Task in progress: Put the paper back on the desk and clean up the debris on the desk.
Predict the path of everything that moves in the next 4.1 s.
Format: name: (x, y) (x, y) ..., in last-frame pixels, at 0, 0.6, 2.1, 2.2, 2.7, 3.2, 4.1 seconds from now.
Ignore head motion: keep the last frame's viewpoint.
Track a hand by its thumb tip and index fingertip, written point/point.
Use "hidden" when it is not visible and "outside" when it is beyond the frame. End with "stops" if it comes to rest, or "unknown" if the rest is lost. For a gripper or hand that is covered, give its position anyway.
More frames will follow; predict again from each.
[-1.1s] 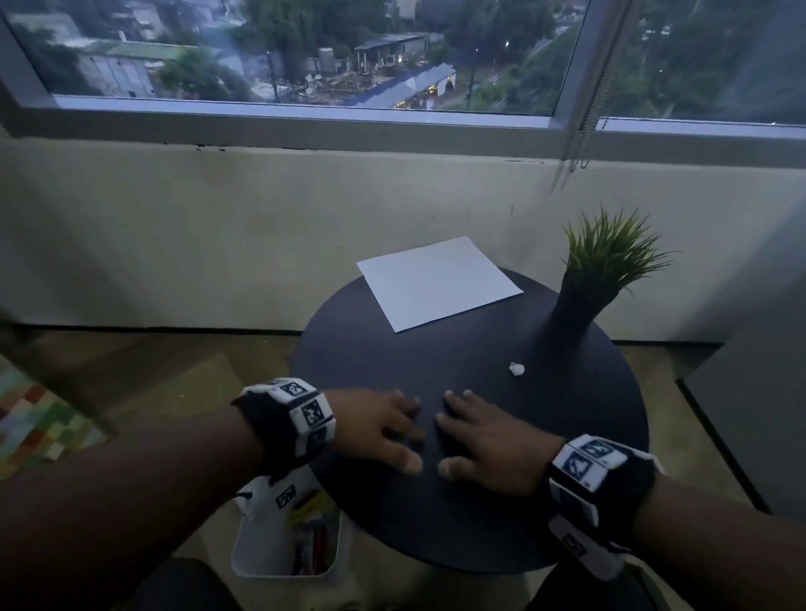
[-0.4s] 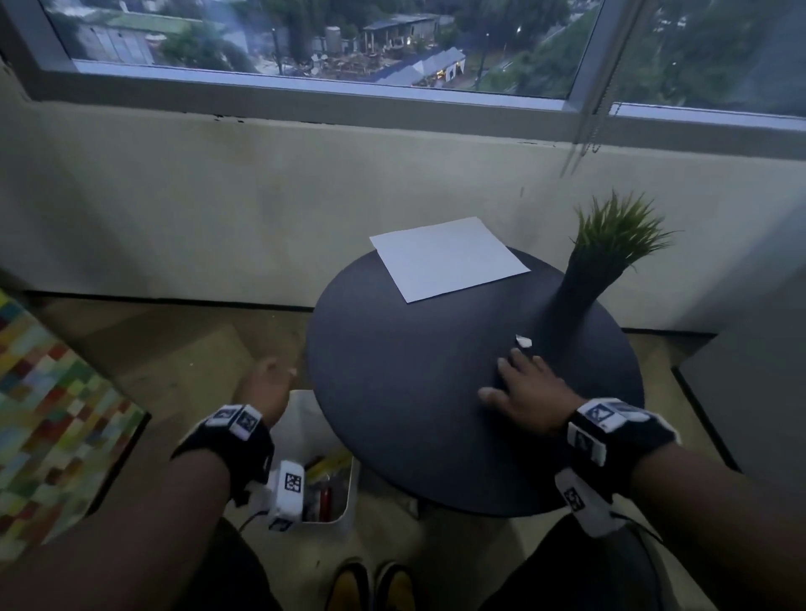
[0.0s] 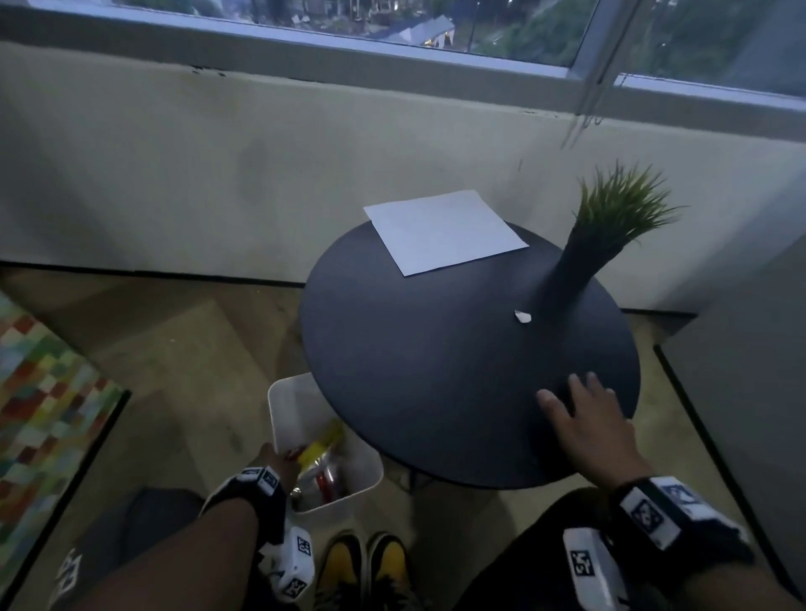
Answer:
white plastic trash bin: (324, 454) (330, 461) (282, 492) (283, 485) (284, 474) (285, 472) (310, 470)
left hand: (304, 458)/(283, 455) (308, 453)/(293, 437) (275, 487)/(281, 484) (276, 485)/(282, 468) (284, 483)/(287, 461) (289, 477)/(286, 454) (291, 485)/(289, 452)
right hand: (536, 391)/(561, 384) (474, 423)/(503, 401) (441, 378)/(476, 352) (420, 385)/(447, 368) (495, 352)/(537, 360) (391, 364)/(410, 326) (300, 458)/(283, 395)

